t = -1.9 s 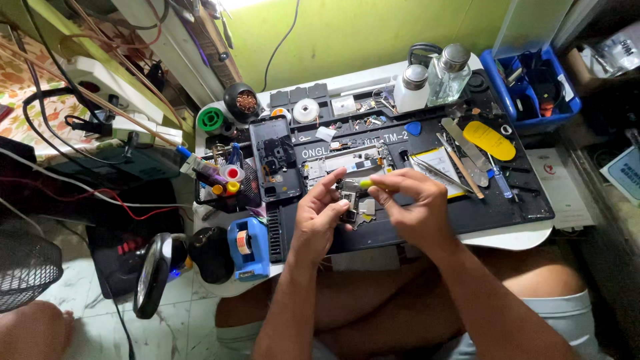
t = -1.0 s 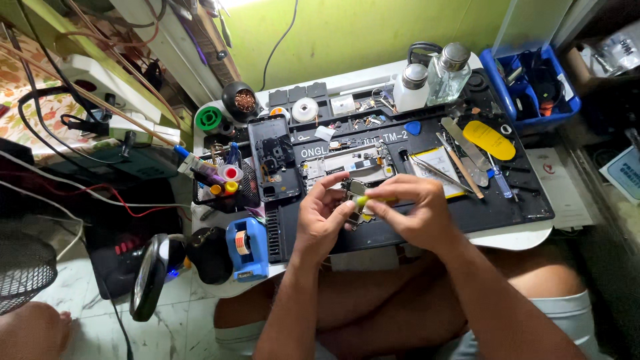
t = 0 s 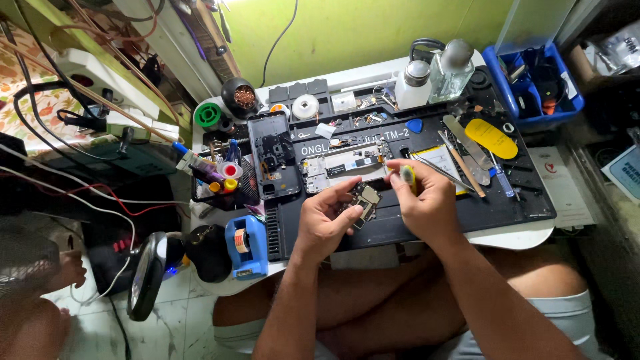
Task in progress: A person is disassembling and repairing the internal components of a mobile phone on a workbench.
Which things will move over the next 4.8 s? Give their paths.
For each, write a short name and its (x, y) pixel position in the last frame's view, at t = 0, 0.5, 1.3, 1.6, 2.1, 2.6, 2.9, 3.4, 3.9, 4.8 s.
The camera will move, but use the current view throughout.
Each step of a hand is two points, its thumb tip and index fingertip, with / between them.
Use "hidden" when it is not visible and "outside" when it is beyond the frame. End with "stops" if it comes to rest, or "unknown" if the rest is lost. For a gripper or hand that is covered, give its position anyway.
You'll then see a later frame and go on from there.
phone circuit board: (364, 202) (360, 199) (357, 199) (358, 197) (354, 194) (354, 195) (356, 197) (362, 199) (361, 197) (330, 182)
yellow toothbrush: (409, 179) (396, 187) (395, 191) (399, 181) (396, 185) (389, 179) (371, 192) (379, 188) (384, 176) (430, 159)
left hand: (361, 208)/(356, 179) (366, 216)/(352, 171) (376, 233)/(357, 176) (376, 222)/(349, 171) (373, 219)/(349, 166) (367, 218)/(345, 170) (371, 222)/(349, 172) (372, 227)/(359, 177) (371, 226)/(355, 176) (346, 195)/(315, 166)
right hand: (392, 173)/(385, 169) (375, 188)/(371, 183) (367, 196)/(365, 176) (383, 186)/(378, 175) (375, 195)/(371, 182) (383, 185)/(375, 171) (370, 195)/(367, 189) (369, 195)/(367, 194) (372, 187)/(370, 184) (427, 163)/(431, 146)

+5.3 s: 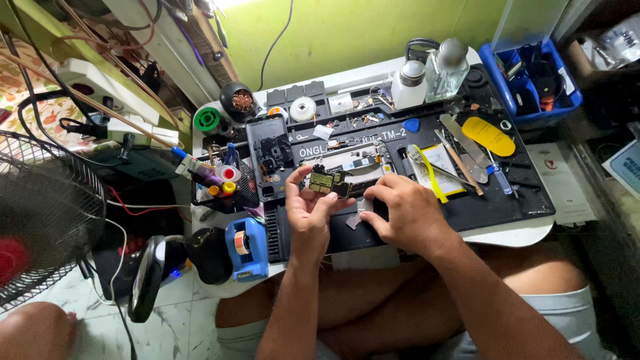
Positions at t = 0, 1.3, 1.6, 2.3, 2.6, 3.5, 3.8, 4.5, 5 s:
phone circuit board: (328, 183) (345, 187) (343, 188) (347, 189) (349, 189) (348, 191) stops
small metal shield plate: (365, 205) (378, 193) (375, 194) (369, 195) (376, 198) (364, 193) stops
left hand: (331, 193)/(308, 170) (364, 209)/(333, 170) (359, 204)/(331, 165) (344, 191)/(333, 173) (346, 192)/(335, 169) (358, 200)/(346, 179) (362, 202)/(347, 183) stops
right hand: (365, 211)/(366, 199) (385, 187)/(381, 191) (384, 186)/(381, 189) (373, 194)/(369, 190) (380, 198)/(371, 191) (370, 188)/(368, 186) (367, 190)/(367, 186) (370, 194)/(365, 195) (366, 193)/(361, 194)

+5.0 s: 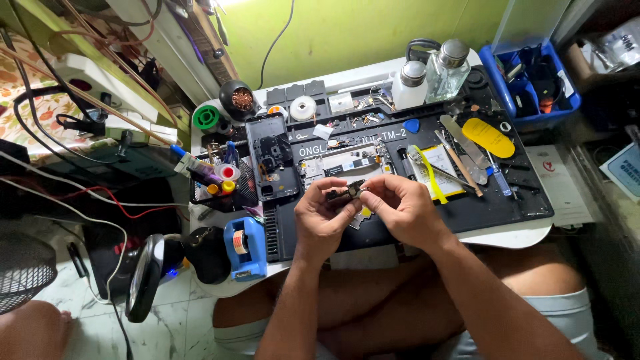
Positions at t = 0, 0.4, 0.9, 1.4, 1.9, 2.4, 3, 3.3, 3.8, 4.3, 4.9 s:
phone circuit board: (344, 193) (345, 192) (346, 196) (341, 190) (342, 193) (342, 194) (340, 192) (340, 192) (342, 186) (321, 184) (323, 182)
left hand: (362, 202)/(346, 185) (363, 201)/(349, 186) (364, 202)/(354, 193) (351, 194)/(346, 185) (355, 197)/(348, 189) (359, 198)/(354, 193) (353, 194)/(348, 187) (354, 195)/(349, 187) (352, 196)/(329, 166) (341, 193)/(303, 161) (344, 192)/(300, 159)
right hand: (365, 192)/(360, 194) (365, 187)/(362, 191) (365, 188)/(365, 195) (371, 182)/(362, 182) (364, 193)/(359, 186) (360, 189)/(360, 189) (358, 192)/(359, 181) (357, 192)/(360, 183) (355, 198)/(362, 188) (362, 204)/(359, 186) (355, 226)/(358, 204)

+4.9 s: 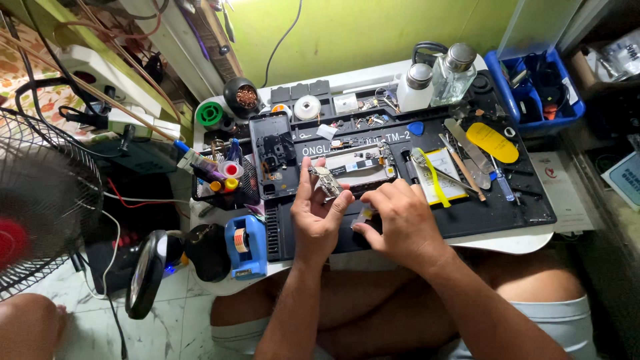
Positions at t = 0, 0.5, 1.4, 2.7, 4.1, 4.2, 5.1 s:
phone circuit board: (328, 182) (327, 182) (350, 189) (354, 189) (363, 195) stops
large notched metal shield plate: (359, 221) (362, 220) (367, 199) (364, 191) (371, 191) stops
left hand: (349, 193)/(306, 159) (345, 193)/(303, 158) (366, 212)/(338, 164) (368, 212)/(342, 162) (368, 218)/(351, 166) stops
right hand: (359, 228)/(363, 206) (361, 229)/(364, 207) (370, 197)/(368, 193) (372, 195)/(366, 193) (372, 195)/(367, 192) (372, 196)/(367, 192) (378, 189)/(377, 174)

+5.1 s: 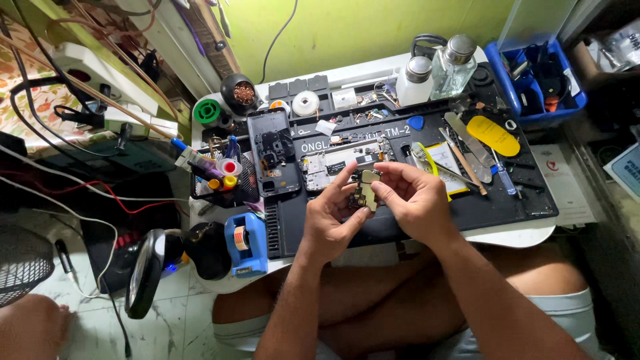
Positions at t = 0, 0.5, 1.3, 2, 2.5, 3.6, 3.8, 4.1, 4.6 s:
left hand: (369, 210)/(352, 163) (370, 209)/(354, 166) (361, 196)/(358, 179) (359, 199)/(345, 169) (365, 198)/(356, 175) (361, 199)/(353, 170) (359, 197)/(353, 172) (359, 196)/(351, 172) (363, 198)/(355, 176)
right hand: (376, 184)/(375, 168) (372, 184)/(370, 171) (371, 191)/(364, 177) (373, 190)/(378, 159) (374, 185)/(373, 176) (375, 192)/(377, 173) (374, 192)/(376, 174) (379, 191)/(378, 176) (377, 184)/(381, 170)

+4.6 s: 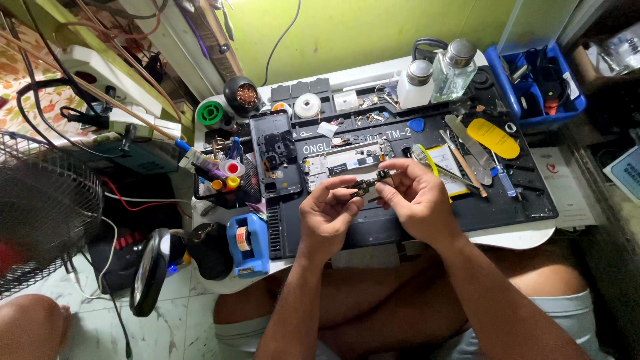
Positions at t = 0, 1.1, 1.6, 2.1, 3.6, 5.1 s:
phone circuit board: (368, 185) (367, 190) (364, 187) (365, 182) (355, 194) (353, 189)
yellow toothbrush: (434, 170) (434, 170) (434, 170) (434, 170) (434, 170) (370, 182)
left hand: (365, 199)/(357, 177) (366, 201)/(362, 181) (365, 202)/(354, 175) (362, 198)/(351, 174) (365, 196)/(359, 190) (359, 200)/(351, 174)
right hand: (379, 186)/(382, 172) (369, 195)/(368, 187) (365, 195)/(364, 174) (368, 188)/(376, 165) (379, 176)/(372, 176) (372, 184)/(366, 179)

